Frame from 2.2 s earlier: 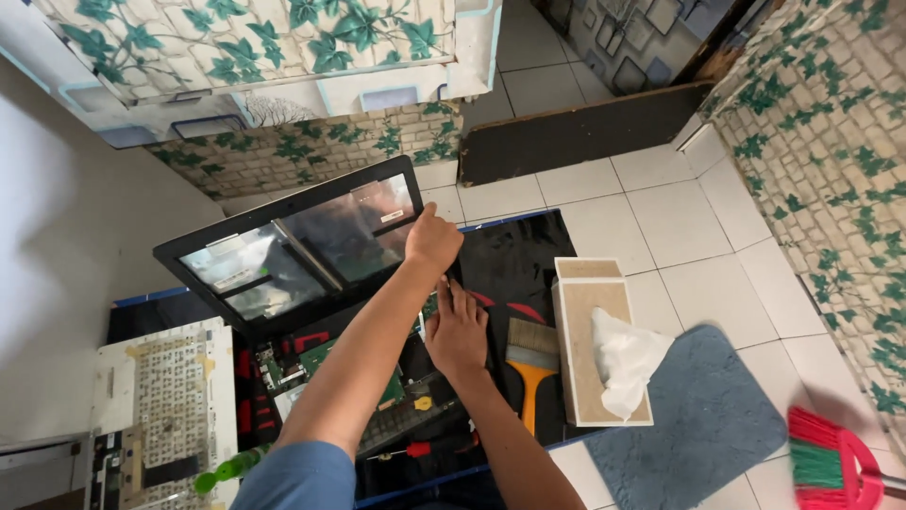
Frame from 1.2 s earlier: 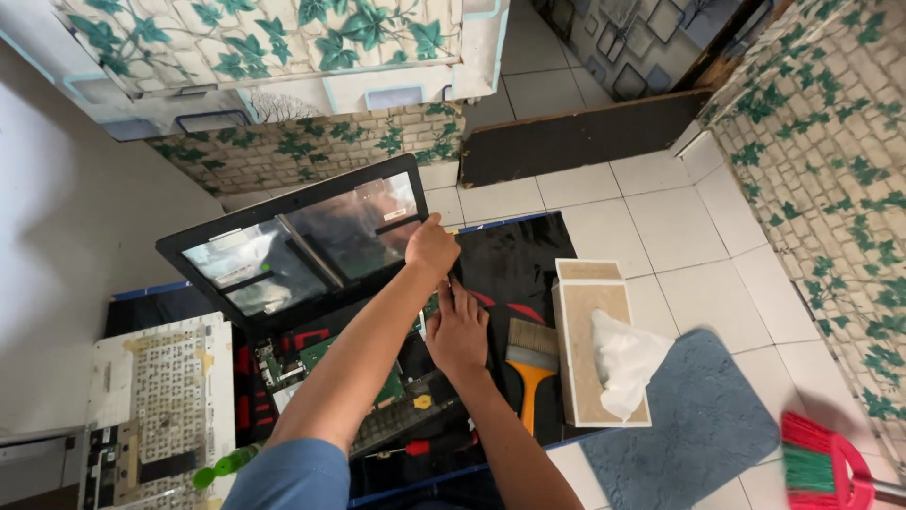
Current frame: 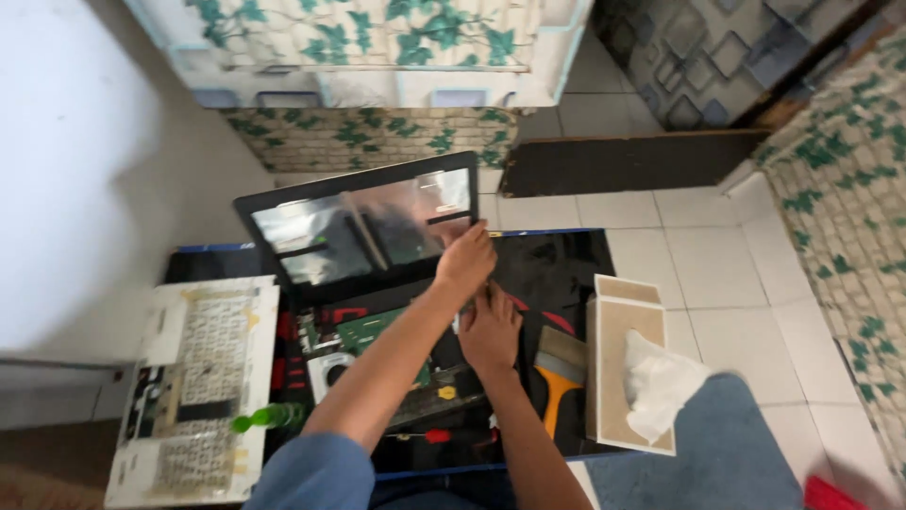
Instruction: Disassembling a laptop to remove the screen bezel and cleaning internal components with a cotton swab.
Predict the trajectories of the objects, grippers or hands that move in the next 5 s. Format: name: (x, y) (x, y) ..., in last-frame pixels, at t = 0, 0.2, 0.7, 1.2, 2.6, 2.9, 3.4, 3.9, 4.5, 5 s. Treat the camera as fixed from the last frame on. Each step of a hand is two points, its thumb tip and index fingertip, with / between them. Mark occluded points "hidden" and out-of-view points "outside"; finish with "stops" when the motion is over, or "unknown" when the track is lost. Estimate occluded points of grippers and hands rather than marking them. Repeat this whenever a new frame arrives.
left hand: (488, 254)/(486, 248) (480, 303)/(481, 281) (263, 308)/(233, 273) (294, 279)/(280, 281) (275, 268)/(261, 269) (280, 268)/(271, 267) (303, 298)/(279, 269) (322, 299)/(274, 265) (324, 301)/(273, 264) (261, 263)/(208, 220)
right hand: (471, 314)/(477, 285) (472, 316)/(478, 285) (452, 265)/(476, 226) (454, 256)/(466, 246) (451, 257)/(464, 240) (455, 258)/(465, 247) (453, 259)/(463, 245) (425, 265)/(471, 238) (414, 272)/(474, 226) (427, 268)/(432, 256)

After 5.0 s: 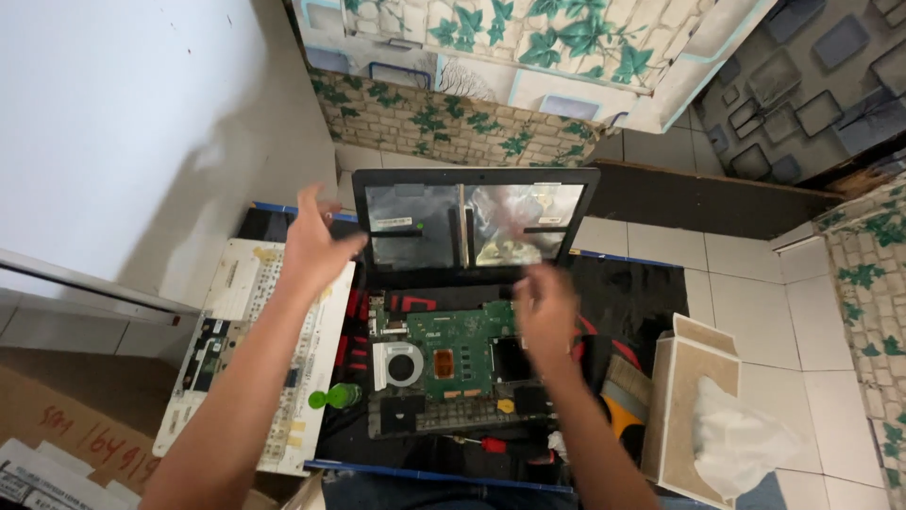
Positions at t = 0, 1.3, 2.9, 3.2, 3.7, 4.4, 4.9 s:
small crumpled white tissue wad: (556, 443) (556, 443) (556, 443) (556, 443) (582, 435) (565, 437) (575, 459)
left hand: (362, 243)/(319, 189) (362, 188)/(379, 186) (403, 494)/(387, 500) (354, 498)/(362, 475) outside/(417, 502) (385, 480)/(368, 457) (384, 489)/(383, 479)
right hand: (521, 283)/(527, 273) (472, 311)/(492, 288) outside (608, 509)/(613, 489) (584, 463)/(587, 445) (572, 450)/(567, 421) (577, 463)/(568, 458)

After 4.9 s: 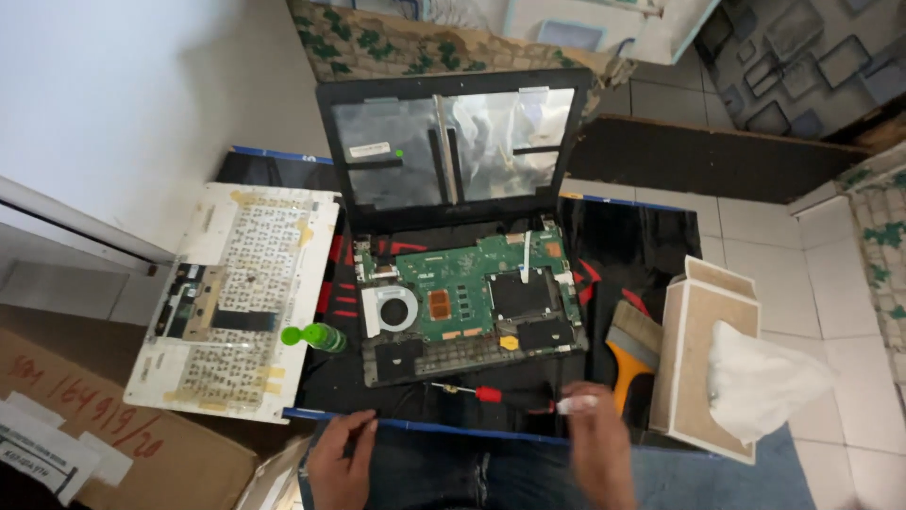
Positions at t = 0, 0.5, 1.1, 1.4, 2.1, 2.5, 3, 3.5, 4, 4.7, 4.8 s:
small crumpled white tissue wad: (575, 405) (530, 420) (660, 385) (659, 368) (650, 348) (654, 343) (628, 293) (640, 273) (642, 271) (645, 297) (633, 304)
red and black screwdriver: (491, 395) (489, 399) (629, 329) (638, 318) (632, 308) (636, 304) (615, 260) (621, 247) stops
small green flip-cap bottle: (320, 337) (320, 337) (320, 337) (320, 337) (320, 337) (320, 337) (320, 337) (320, 337) (320, 335) (328, 380) (344, 389)
left hand: (373, 431)/(372, 421) (362, 443)/(352, 461) (352, 437)/(343, 422) (353, 435)/(342, 416) (346, 422)/(334, 403) (337, 379)/(295, 358) (339, 392)/(296, 374) (337, 389)/(296, 371) (342, 355)/(287, 327) (349, 379)/(322, 363) (365, 391)/(337, 372)
right hand: (576, 404)/(566, 401) (524, 427)/(529, 415) (630, 373)/(656, 381) (639, 354)/(659, 370) (624, 344)/(654, 350) (642, 351)/(660, 346) (618, 298)/(633, 298) (629, 282)/(644, 278) (629, 284)/(649, 274) (667, 295)/(651, 291) (655, 302)/(640, 292)

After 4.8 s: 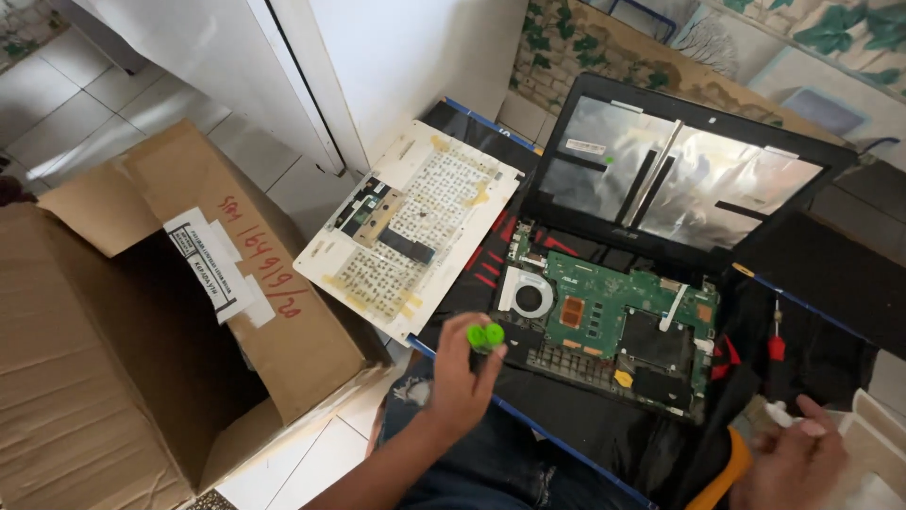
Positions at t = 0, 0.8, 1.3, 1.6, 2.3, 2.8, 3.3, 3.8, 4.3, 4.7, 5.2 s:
small crumpled white tissue wad: (783, 415) (645, 407) (630, 403) (622, 408) (594, 402) (594, 400) (592, 399) (599, 401) (602, 403) (604, 405) (612, 408)
small green flip-cap bottle: (486, 340) (543, 382) (584, 395) (583, 400) (557, 395) (575, 393) (599, 392) (609, 393) (619, 395) (628, 400) (635, 404)
left hand: (502, 351)/(490, 322) (554, 401)/(552, 364) (576, 414)/(595, 385) (573, 416)/(594, 390) (549, 414)/(566, 385) (558, 409)/(580, 387) (572, 394)/(604, 384) (580, 389)/(612, 383) (581, 386)/(607, 383) (587, 391)/(608, 391) (595, 391)/(615, 393)
right hand: (818, 425)/(800, 407) (644, 419)/(645, 390) (635, 418)/(629, 396) (634, 417)/(636, 389) (591, 420)/(597, 392) (596, 417)/(597, 392) (595, 412)/(597, 386) (602, 415)/(605, 388) (604, 412)/(605, 391) (607, 413)/(604, 392) (613, 417)/(611, 396)

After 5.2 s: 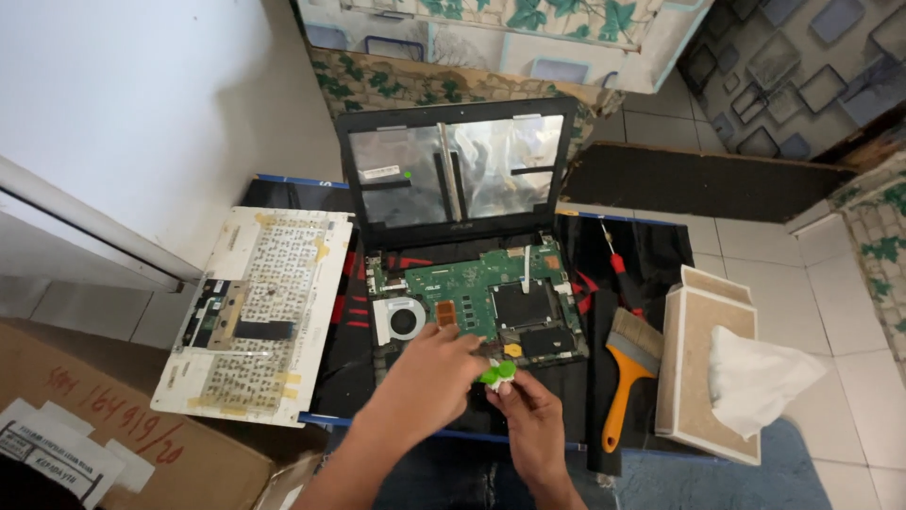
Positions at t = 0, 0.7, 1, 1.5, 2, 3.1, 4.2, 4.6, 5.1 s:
small crumpled white tissue wad: (500, 381) (503, 379) (499, 376) (512, 363) (525, 308) (563, 319) (559, 147) (437, 118) (437, 124)
small green flip-cap bottle: (491, 374) (458, 376) (363, 352) (320, 324) (323, 316) (331, 282) stops
left hand: (459, 381)/(477, 373) (447, 398)/(464, 365) (378, 372)/(377, 338) (344, 328)/(315, 309) (344, 326)/(297, 297) (351, 193)/(354, 191) (418, 127)/(423, 130) (415, 128)/(427, 126) (422, 121)/(429, 128)
right hand: (503, 388)/(496, 371) (510, 394)/(504, 368) (509, 393)/(504, 367) (522, 379)/(518, 362) (533, 323)/(532, 305) (564, 334)/(568, 316) (552, 161)/(564, 143) (445, 129)/(441, 122) (440, 138)/(434, 131)

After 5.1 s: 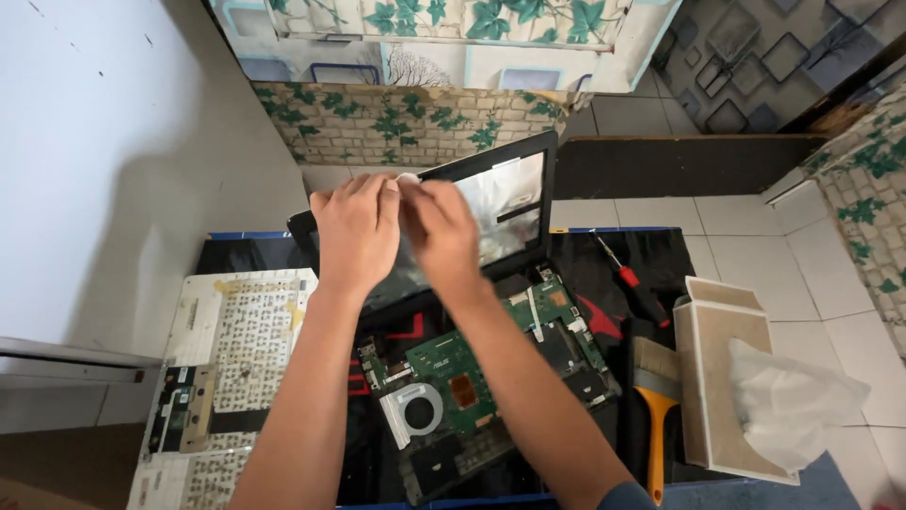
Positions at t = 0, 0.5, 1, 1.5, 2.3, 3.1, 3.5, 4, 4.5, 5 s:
small crumpled white tissue wad: (408, 180) (463, 176) (594, 192) (527, 354) (520, 359) (529, 219) (354, 190) (340, 227) (326, 261) (313, 294)
left hand: (391, 181)/(399, 184) (388, 192)/(393, 188) (428, 191)/(416, 180) (495, 164)/(484, 167) (359, 203)/(346, 203) (306, 160)/(339, 200) (296, 166)/(342, 195) (294, 164)/(349, 197) (330, 180)/(348, 210) (323, 198)/(333, 194)
right hand: (413, 196)/(406, 189) (473, 177)/(470, 179) (595, 199)/(595, 193) (530, 361)/(529, 346) (521, 364)/(521, 352) (530, 224)/(531, 226) (369, 196)/(362, 197) (334, 222)/(329, 228) (303, 252)/(297, 249) (325, 307)/(324, 302)

